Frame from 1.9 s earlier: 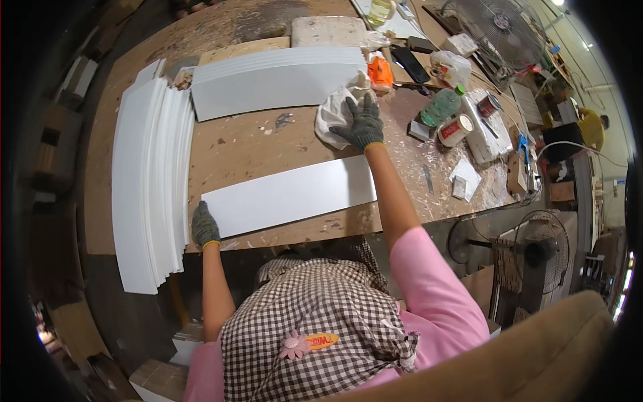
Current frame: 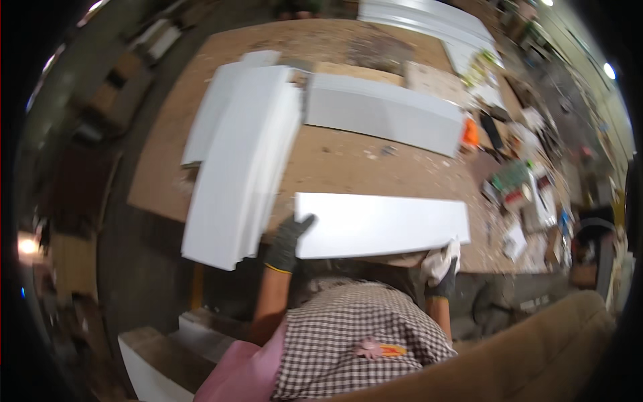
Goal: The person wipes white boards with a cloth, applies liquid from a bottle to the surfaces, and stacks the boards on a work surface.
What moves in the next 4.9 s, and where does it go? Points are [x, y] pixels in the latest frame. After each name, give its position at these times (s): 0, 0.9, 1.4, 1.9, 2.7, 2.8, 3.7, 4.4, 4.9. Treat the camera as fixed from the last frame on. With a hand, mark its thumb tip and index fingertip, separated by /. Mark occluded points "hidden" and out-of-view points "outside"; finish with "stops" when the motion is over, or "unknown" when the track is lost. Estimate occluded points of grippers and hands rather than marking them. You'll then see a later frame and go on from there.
white board: [382, 225] [230, 165] [222, 154] stops
white board: [384, 116] [384, 116] [384, 116] [386, 116] [381, 194] [379, 209] [381, 213] [383, 210] [383, 205]
white cloth: [440, 261] [271, 204] [402, 199] [442, 159] [465, 205] [467, 201] [496, 191] [317, 227] [439, 148]
left hand: [310, 232]/[309, 219] [217, 257]/[212, 247] [234, 224]/[248, 231] [316, 117]/[303, 105] [296, 173]/[295, 182] [291, 192]/[291, 201] [290, 201]/[288, 196] [278, 184]/[298, 192] [290, 183]/[299, 190]
right hand: [447, 241]/[447, 235] [260, 216]/[250, 203] [398, 196]/[395, 192] [440, 150]/[452, 144] [465, 205]/[465, 199] [459, 205]/[472, 190] [498, 177]/[491, 177] [332, 232]/[329, 210] [471, 171]/[477, 163]

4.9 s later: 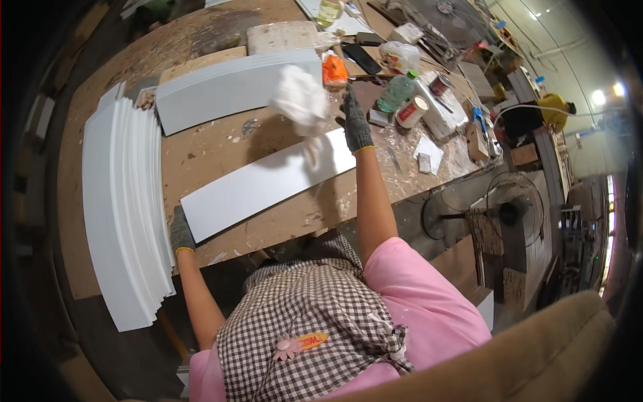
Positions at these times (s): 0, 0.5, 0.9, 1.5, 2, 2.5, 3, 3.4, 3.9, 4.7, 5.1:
white cloth: [300, 100] [251, 115] [251, 115] [251, 115] [251, 115] [251, 115] [251, 115] [251, 115] [251, 115] [220, 155] [316, 156]
thin metal scraper blade: [393, 161] [389, 164] [333, 145] [300, 156] [298, 155] [274, 163] [272, 164] [275, 164] [383, 164] [380, 176] [380, 176]
left hand: [177, 206]/[189, 208] [179, 206]/[188, 211] [183, 215]/[188, 221] [186, 212]/[189, 219] [187, 212]/[191, 219] [188, 211]/[191, 220] [188, 211]/[193, 221] [188, 210]/[193, 220] [191, 214]/[194, 213] [189, 221]/[183, 219] [188, 227]/[182, 224]
right hand: [342, 109]/[347, 97] [392, 160]/[398, 159] [337, 152]/[334, 145] [307, 164]/[307, 157] [305, 164]/[305, 158] [281, 171]/[282, 162] [279, 171]/[279, 165] [280, 171]/[280, 165] [381, 167]/[385, 163] [217, 159]/[227, 152] [313, 138]/[322, 136]

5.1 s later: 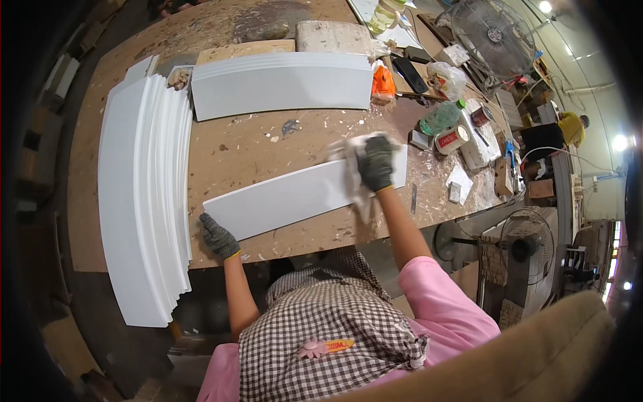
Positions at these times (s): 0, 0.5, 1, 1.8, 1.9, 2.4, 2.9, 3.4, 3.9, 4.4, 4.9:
white cloth: [358, 169] [430, 167] [419, 143] [372, 185] [384, 173] [332, 107] [332, 107] [332, 107] [332, 107] [332, 107] [301, 113]
small white sanding pad: [455, 192] [455, 192] [455, 192] [455, 192] [455, 192] [452, 187] [398, 143] [386, 138] [398, 133] [444, 169] [442, 184]
left hand: [210, 216]/[204, 212] [200, 225]/[206, 211] [216, 228]/[215, 216] [210, 217]/[221, 208] [210, 217]/[221, 208] [199, 216]/[208, 213] [198, 219]/[193, 213] [199, 219]/[194, 214] [199, 215]/[196, 214] [202, 226]/[198, 220] [207, 225]/[205, 222]
right hand: [357, 150]/[366, 148] [419, 149]/[421, 146] [432, 134]/[432, 127] [369, 170]/[382, 157] [391, 151]/[402, 146] [445, 185]/[456, 183] [405, 153]/[401, 138] [396, 145]/[384, 134] [403, 143]/[398, 131] [431, 166]/[442, 156] [307, 112]/[312, 110]

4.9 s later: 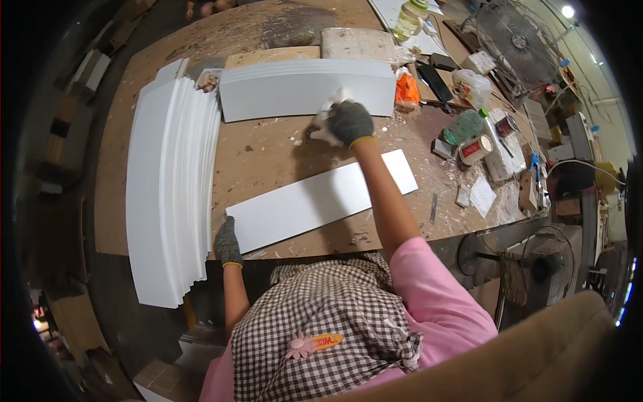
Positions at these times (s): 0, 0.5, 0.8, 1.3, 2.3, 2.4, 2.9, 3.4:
white board: [321, 199] [327, 199] [330, 204] [331, 200] [156, 196] [155, 199] [160, 188] [160, 188]
white cloth: [330, 119] [410, 134] [416, 160] [300, 205] [345, 185] [346, 187] [377, 162] [372, 119]
left hand: [233, 218]/[232, 215] [237, 212]/[235, 216] [236, 222]/[245, 222] [243, 224]/[245, 222] [147, 298]/[143, 279] [143, 296]/[141, 276] [167, 258]/[186, 256] [250, 104]/[226, 97]
right hand: [335, 118]/[340, 116] [401, 163]/[403, 149] [417, 138]/[420, 137] [311, 230]/[313, 207] [365, 173]/[364, 164] [364, 176]/[363, 167] [402, 154]/[399, 146] [388, 104]/[400, 100]

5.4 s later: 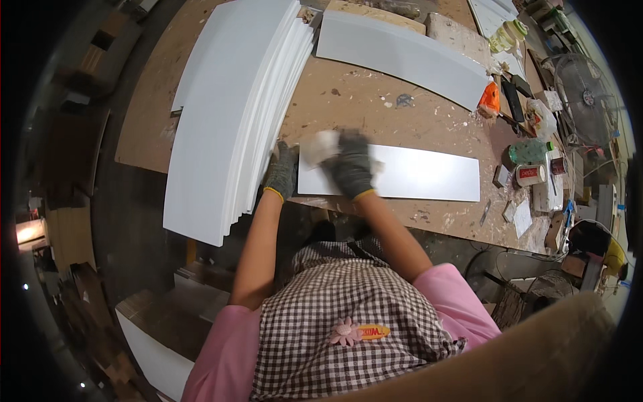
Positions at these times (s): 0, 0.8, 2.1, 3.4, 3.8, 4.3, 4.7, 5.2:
white board: [390, 173] [389, 162] [384, 171] [371, 169] [366, 168] [363, 166] [366, 169] [368, 169]
white cloth: [327, 151] [510, 172] [368, 150] [467, 125] stops
small white sanding pad: [509, 211] [509, 211] [509, 211] [514, 191] [523, 218] [524, 218] [475, 156] [480, 149]
left hand: [278, 157]/[295, 151] [279, 168]/[281, 153] [286, 162]/[292, 163] [273, 160]/[275, 162] [269, 159]/[271, 161] [262, 155]/[267, 158] [260, 161]/[260, 166] [264, 161]/[257, 165]
right hand: [331, 163]/[341, 145] [508, 168]/[511, 174] [373, 160]/[383, 143] [505, 187]/[515, 187] [513, 216]/[524, 219] [520, 217]/[525, 217] [471, 156]/[466, 143] [475, 157]/[471, 143]

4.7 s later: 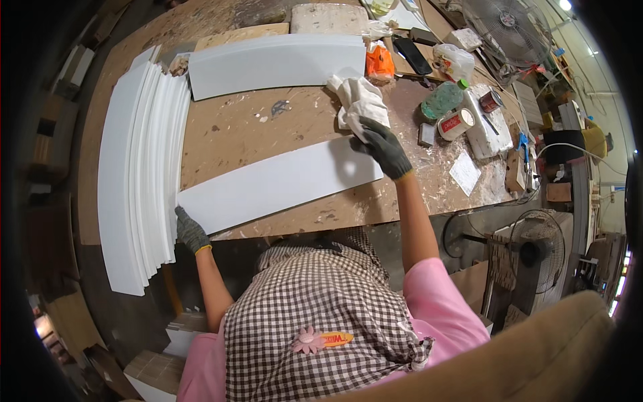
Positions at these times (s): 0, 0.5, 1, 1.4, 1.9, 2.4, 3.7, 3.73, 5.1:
small white sanding pad: [358, 136] [360, 124] [355, 127] [302, 136] [289, 138] [283, 141] [231, 160] [229, 161] [356, 105]
right hand: [368, 135]/[363, 122] [377, 134]/[367, 121] [374, 137]/[362, 126] [328, 146]/[316, 134] [317, 145]/[305, 137] [314, 146]/[303, 138] [273, 156]/[262, 146] [272, 156]/[261, 146] [378, 111]/[375, 102]

